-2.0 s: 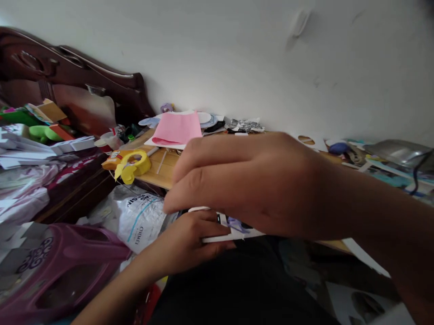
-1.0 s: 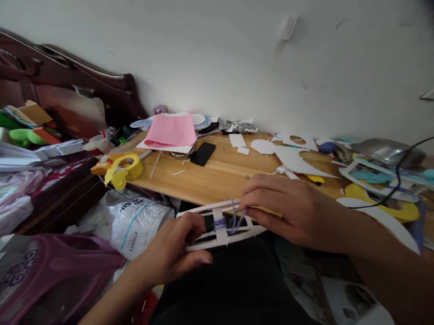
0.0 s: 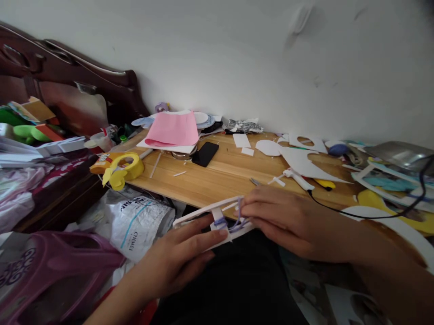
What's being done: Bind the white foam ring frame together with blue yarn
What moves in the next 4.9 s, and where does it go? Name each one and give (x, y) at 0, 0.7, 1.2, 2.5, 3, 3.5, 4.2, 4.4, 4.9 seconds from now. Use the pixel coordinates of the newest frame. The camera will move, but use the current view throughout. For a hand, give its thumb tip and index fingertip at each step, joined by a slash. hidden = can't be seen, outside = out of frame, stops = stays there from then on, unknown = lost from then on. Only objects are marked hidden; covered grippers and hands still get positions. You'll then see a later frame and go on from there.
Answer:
white foam ring frame: (218, 221) (216, 228) (217, 229) (220, 229) (222, 224) (223, 231) (222, 226) (225, 240) (227, 243)
blue yarn: (232, 218) (226, 221) (224, 230) (232, 225) (236, 222) (238, 229) (229, 223) (237, 238) (235, 233)
left hand: (204, 253)/(224, 234) (207, 267)/(225, 240) (208, 268)/(228, 244) (210, 260)/(228, 240) (208, 253)/(225, 237) (215, 264)/(234, 243) (219, 252)/(218, 240) (226, 265)/(233, 253) (220, 240)/(233, 242)
right hand: (258, 224)/(237, 219) (235, 221)/(230, 231) (228, 225)/(222, 222) (243, 212)/(232, 214) (246, 211)/(234, 214) (253, 214)/(238, 218) (251, 213)/(242, 211) (240, 224)/(232, 223) (249, 234)/(229, 237)

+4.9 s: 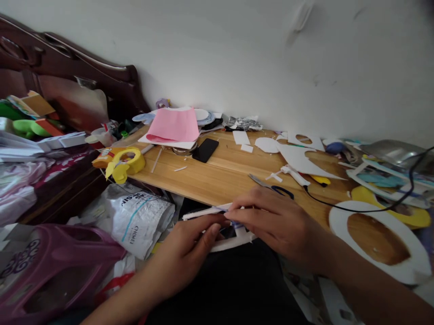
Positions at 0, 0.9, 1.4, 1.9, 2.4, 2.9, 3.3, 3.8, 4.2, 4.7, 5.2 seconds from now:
white foam ring frame: (225, 227) (228, 224) (232, 220) (233, 222) (233, 221) (230, 216) (230, 210) (232, 209) stops
blue yarn: (233, 219) (237, 225) (238, 217) hidden hidden hidden (233, 202) (233, 201) (235, 200) (234, 199) (236, 203)
left hand: (219, 226)/(231, 228) (227, 233)/(231, 225) (233, 227)/(239, 219) (218, 212)/(223, 217) (227, 214)/(230, 215) (228, 214)/(233, 208) (227, 207)/(232, 206) (222, 201)/(225, 205) (225, 201)/(228, 202) (225, 198)/(232, 200) (225, 203)/(231, 206)
right hand: (245, 218)/(227, 222) (248, 226)/(241, 221) (244, 213)/(237, 210) (239, 212)/(228, 208) (241, 211)/(227, 212) (237, 209)/(235, 213) (235, 199)/(234, 209) (237, 200)/(232, 205) (243, 203)/(243, 208) (239, 196)/(237, 202) (242, 204)/(243, 207)

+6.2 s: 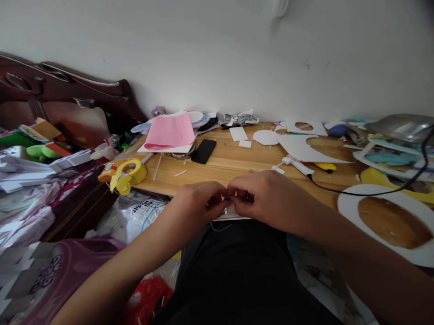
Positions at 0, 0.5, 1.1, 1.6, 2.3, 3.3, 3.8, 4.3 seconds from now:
white foam ring frame: (229, 209) (232, 208) (230, 213) (229, 210) (227, 211) (237, 214) stops
blue yarn: (227, 199) (230, 195) (231, 206) (233, 205) (227, 201) (223, 192) (221, 197) (221, 200)
left hand: (222, 202)/(227, 198) (222, 203)/(230, 195) (222, 213)/(221, 212) (227, 214)/(233, 209) (221, 203)/(219, 204) (217, 193)/(217, 195) (213, 197)/(217, 199) (211, 201)/(218, 200)
right hand: (237, 199)/(238, 203) (237, 195)/(233, 200) (238, 208)/(238, 212) (240, 204)/(241, 206) (237, 196)/(228, 195) (231, 181)/(228, 193) (224, 187)/(221, 192) (231, 196)/(225, 197)

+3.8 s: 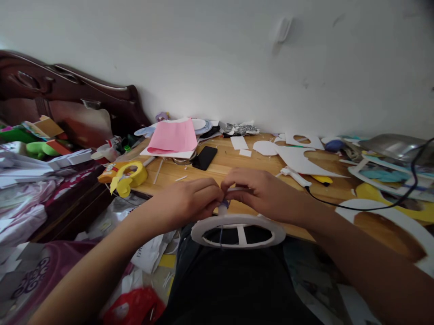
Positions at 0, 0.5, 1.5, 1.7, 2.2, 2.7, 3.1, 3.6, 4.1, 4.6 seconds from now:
white foam ring frame: (237, 222) (238, 223) (249, 231) (251, 231) (250, 233) (253, 230) (254, 224) stops
blue yarn: (224, 204) (224, 207) (229, 210) (230, 209) (230, 214) (233, 212) stops
left hand: (216, 203)/(219, 206) (214, 207)/(221, 206) (218, 211)/(226, 205) (219, 210)/(227, 207) (221, 210)/(226, 211) (220, 212)/(228, 214) (223, 210)/(232, 210) stops
right hand: (226, 194)/(224, 198) (234, 203)/(228, 204) (238, 208)/(226, 208) (240, 208)/(228, 208) (237, 210)/(229, 213) (242, 208)/(230, 216) (241, 202)/(233, 203) (247, 206)/(230, 211) (246, 206)/(227, 209) (245, 203)/(227, 210)

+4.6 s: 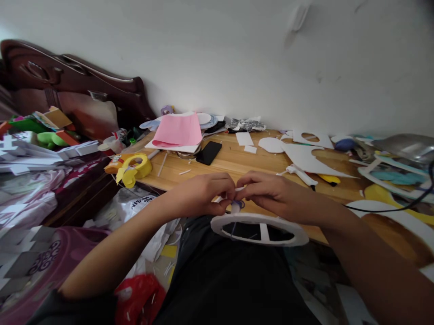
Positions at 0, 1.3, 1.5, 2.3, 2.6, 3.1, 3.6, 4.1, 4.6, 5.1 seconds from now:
white foam ring frame: (255, 220) (257, 235) (255, 234) (257, 230) (257, 232) (257, 230) (255, 227) (254, 221) (250, 214) (252, 211)
blue yarn: (238, 203) (253, 236) (251, 231) (253, 226) (252, 229) (251, 226) (254, 221) (256, 212) (248, 201) (249, 199)
left hand: (224, 202)/(233, 204) (243, 242)/(252, 243) (238, 237)/(247, 238) (237, 231)/(248, 232) (237, 231)/(248, 232) (237, 229)/(248, 231) (243, 226)/(249, 226) (251, 217)/(256, 213) (244, 213)/(249, 206) (241, 210)/(248, 209)
right hand: (249, 197)/(230, 203) (265, 232)/(253, 232) (273, 234)/(254, 228) (284, 229)/(255, 229) (279, 229)/(254, 232) (277, 226)/(254, 226) (268, 221)/(243, 212) (259, 208)/(251, 211) (252, 201)/(249, 207) (254, 195)/(253, 204)

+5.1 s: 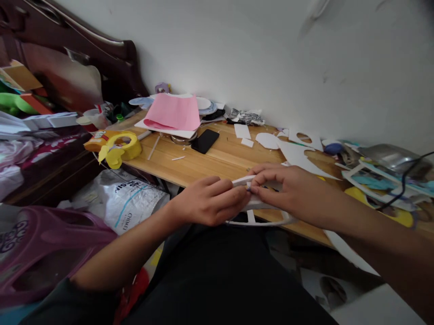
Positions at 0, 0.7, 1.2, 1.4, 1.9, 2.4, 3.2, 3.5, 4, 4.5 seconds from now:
white foam ring frame: (251, 203) (252, 203) (250, 202) (249, 201) (249, 202) (251, 203) (259, 211) (264, 216) (279, 236) (275, 231)
blue yarn: (249, 190) (249, 190) (248, 193) (247, 192) (246, 194) (248, 193) (255, 200) (256, 209) (260, 210) (261, 209)
left hand: (240, 201)/(247, 201) (237, 201)/(255, 196) (222, 227)/(248, 200) (239, 223)/(249, 199) (239, 218)/(251, 199) (238, 214)/(252, 200) (237, 219)/(255, 208) (240, 222)/(257, 214) (234, 220)/(260, 208) (236, 220)/(259, 209)
right hand: (254, 187)/(252, 196) (253, 187)/(251, 196) (250, 189)/(249, 195) (248, 189)/(246, 193) (246, 189)/(246, 195) (247, 188)/(250, 196) (266, 207)/(256, 204) (263, 211)/(245, 207) (270, 215)/(266, 217) (272, 207)/(257, 204)

